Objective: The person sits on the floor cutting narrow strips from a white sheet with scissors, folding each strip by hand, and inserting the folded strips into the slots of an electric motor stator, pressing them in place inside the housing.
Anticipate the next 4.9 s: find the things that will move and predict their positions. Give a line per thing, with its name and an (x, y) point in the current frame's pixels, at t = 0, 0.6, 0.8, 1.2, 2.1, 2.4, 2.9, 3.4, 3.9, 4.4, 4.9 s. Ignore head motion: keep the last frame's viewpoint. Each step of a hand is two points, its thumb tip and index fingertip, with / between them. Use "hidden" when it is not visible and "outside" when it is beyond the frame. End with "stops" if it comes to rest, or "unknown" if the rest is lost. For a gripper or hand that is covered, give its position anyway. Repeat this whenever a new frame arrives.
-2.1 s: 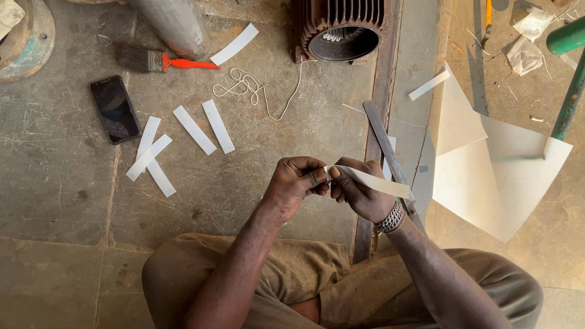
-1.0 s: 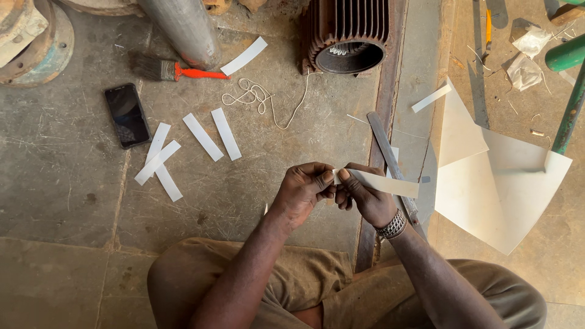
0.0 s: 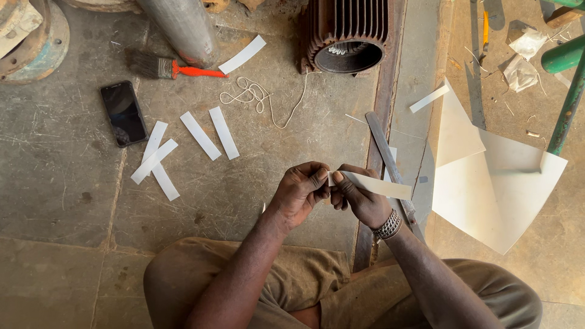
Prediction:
white paper strip: (371, 184) (374, 179) (372, 181) (372, 175) (374, 176) (370, 179) (319, 163) (375, 166) (379, 173) (374, 182) (373, 181)
left hand: (323, 171)/(328, 171) (329, 168)/(334, 183) (330, 171)/(331, 185) (328, 171)/(329, 184) (332, 173)/(329, 186) (332, 173)/(326, 186) (304, 154)/(306, 150) (333, 176)/(336, 172) (332, 180)/(337, 180) stops
right hand: (336, 175)/(334, 191) (344, 171)/(336, 186) (341, 174)/(333, 190) (346, 171)/(337, 187) (345, 168)/(331, 180) (342, 174)/(331, 182) (332, 183)/(331, 183) (349, 172)/(341, 176) (347, 179)/(339, 185) (338, 182)/(335, 184) (343, 171)/(338, 186)

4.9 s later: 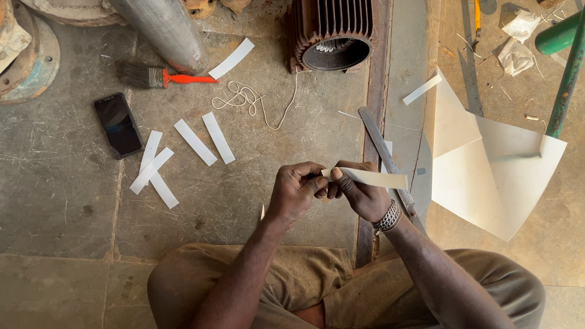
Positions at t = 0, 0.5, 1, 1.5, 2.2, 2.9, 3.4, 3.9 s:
white paper strip: (366, 177) (363, 185) (357, 193) (356, 190) (355, 191) (352, 193) (352, 186) (356, 183)
left hand: (328, 178)/(330, 177) (322, 176)/(325, 175) (321, 173)/(324, 174) (321, 174)/(322, 173) (321, 174)/(324, 174) (321, 174)/(323, 173) (319, 173)/(321, 173) (315, 170)/(319, 168)

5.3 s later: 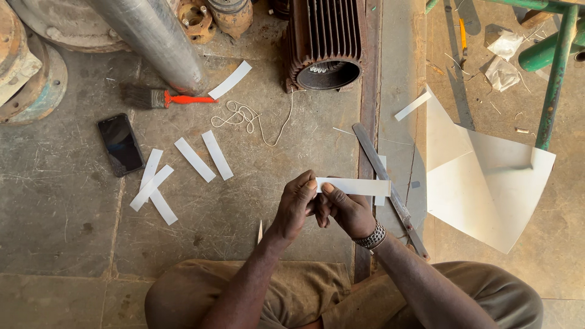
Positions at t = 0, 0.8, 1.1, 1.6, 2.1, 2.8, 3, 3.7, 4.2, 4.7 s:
white paper strip: (353, 186) (350, 192) (347, 190) (306, 191) (309, 198) (290, 197) (289, 196) (285, 186) (279, 181) (277, 178)
long flat metal blade: (388, 189) (388, 189) (388, 189) (388, 189) (395, 197) (389, 173) (397, 147) (389, 187) (394, 184) (395, 177)
left hand: (311, 180)/(317, 196) (314, 185)/(317, 199) (312, 189)/(319, 199) (299, 200)/(294, 196) (349, 210)/(325, 185) (328, 219)/(312, 191) (327, 217)/(310, 191) (329, 214)/(309, 187) (320, 212)/(304, 186) (319, 210)/(304, 184)
right hand: (331, 185)/(322, 202) (327, 191)/(313, 195) (323, 189)/(313, 199) (312, 204)/(322, 191) (387, 175)/(396, 163) (400, 158)/(403, 153) (406, 142)/(415, 133) (339, 184)/(334, 178) (316, 184)/(319, 178) (311, 179)/(316, 175)

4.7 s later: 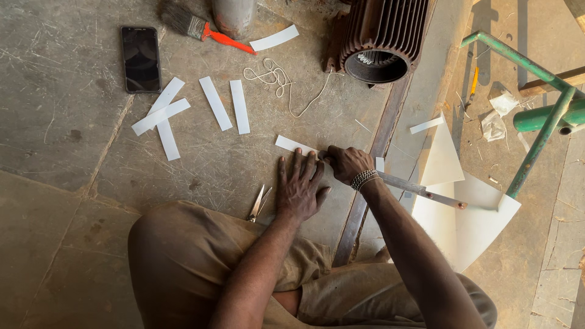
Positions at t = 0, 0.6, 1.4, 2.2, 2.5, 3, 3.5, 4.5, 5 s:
white paper strip: (297, 147) (299, 146) (301, 149) (302, 149) (301, 147) (309, 148) (313, 143) (325, 149) (321, 148)
long flat metal blade: (395, 182) (389, 187) (386, 190) (389, 179) (389, 176) (397, 194) (411, 200) (408, 202) (396, 203)
left hand: (328, 189)/(319, 161) (328, 187)/(323, 158) (330, 191)/(322, 162) (331, 190)/(323, 162) (331, 189)/(323, 162) (323, 157)/(289, 139) (336, 167)/(333, 146) (351, 190)/(338, 159) (346, 192)/(338, 161)
right hand: (327, 159)/(331, 156) (325, 157)/(330, 153) (331, 164)/(332, 158) (328, 163)/(328, 158) (328, 158)/(333, 152) (355, 158)/(362, 160) (382, 152)/(388, 152) (381, 154)/(385, 152) (357, 163)/(354, 158)

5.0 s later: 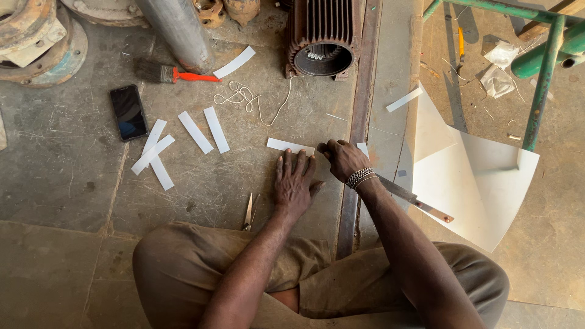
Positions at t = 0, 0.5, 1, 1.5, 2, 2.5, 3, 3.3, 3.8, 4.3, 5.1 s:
white paper strip: (291, 147) (287, 144) (285, 145) (285, 145) (286, 145) (287, 145) (302, 150) (301, 151) (298, 152) (299, 163) (299, 154)
long flat metal blade: (385, 184) (378, 169) (367, 171) (372, 165) (380, 162) (379, 163) (357, 165) (362, 161) stops
left hand: (324, 183)/(311, 156) (321, 183)/(307, 153) (322, 185)/(306, 153) (321, 184)/(306, 153) (321, 185)/(307, 154) (321, 184)/(307, 154) (307, 161)/(299, 145) (302, 159)/(293, 143) (303, 157)/(289, 145) (282, 146)/(280, 147) (293, 156)/(297, 145)
right hand: (325, 153)/(324, 149) (315, 156)/(316, 151) (313, 150)/(315, 148) (317, 144)/(319, 141) (321, 146)/(320, 140) (319, 147)/(319, 141) (333, 107)/(344, 103) (339, 117)/(344, 110) (297, 183)/(306, 145) (297, 169)/(298, 146) (302, 165)/(298, 150)

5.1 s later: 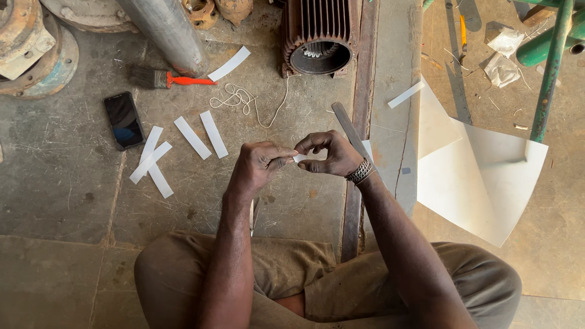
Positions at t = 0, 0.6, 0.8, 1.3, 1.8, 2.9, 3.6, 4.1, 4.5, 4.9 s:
white paper strip: (299, 158) (294, 156) (292, 157) (328, 123) hidden hidden hidden (318, 59) (321, 63) (324, 66)
left hand: (292, 161)/(296, 150) (291, 158)/(294, 155) (289, 158)/(293, 153) (301, 113)/(302, 105) (320, 84)/(325, 76) (319, 81)/(324, 74) (322, 77)/(328, 74) (321, 71)/(324, 68) (322, 77)/(324, 69) (323, 86)/(326, 74)
right hand: (302, 169)/(297, 154) (297, 168)/(293, 153) (295, 164)/(292, 150) (316, 100)/(321, 96) (314, 57)/(320, 57) (317, 56)/(319, 56) (315, 55)/(322, 57) (309, 66)/(317, 63) (311, 63)/(329, 60) (313, 61)/(324, 63)

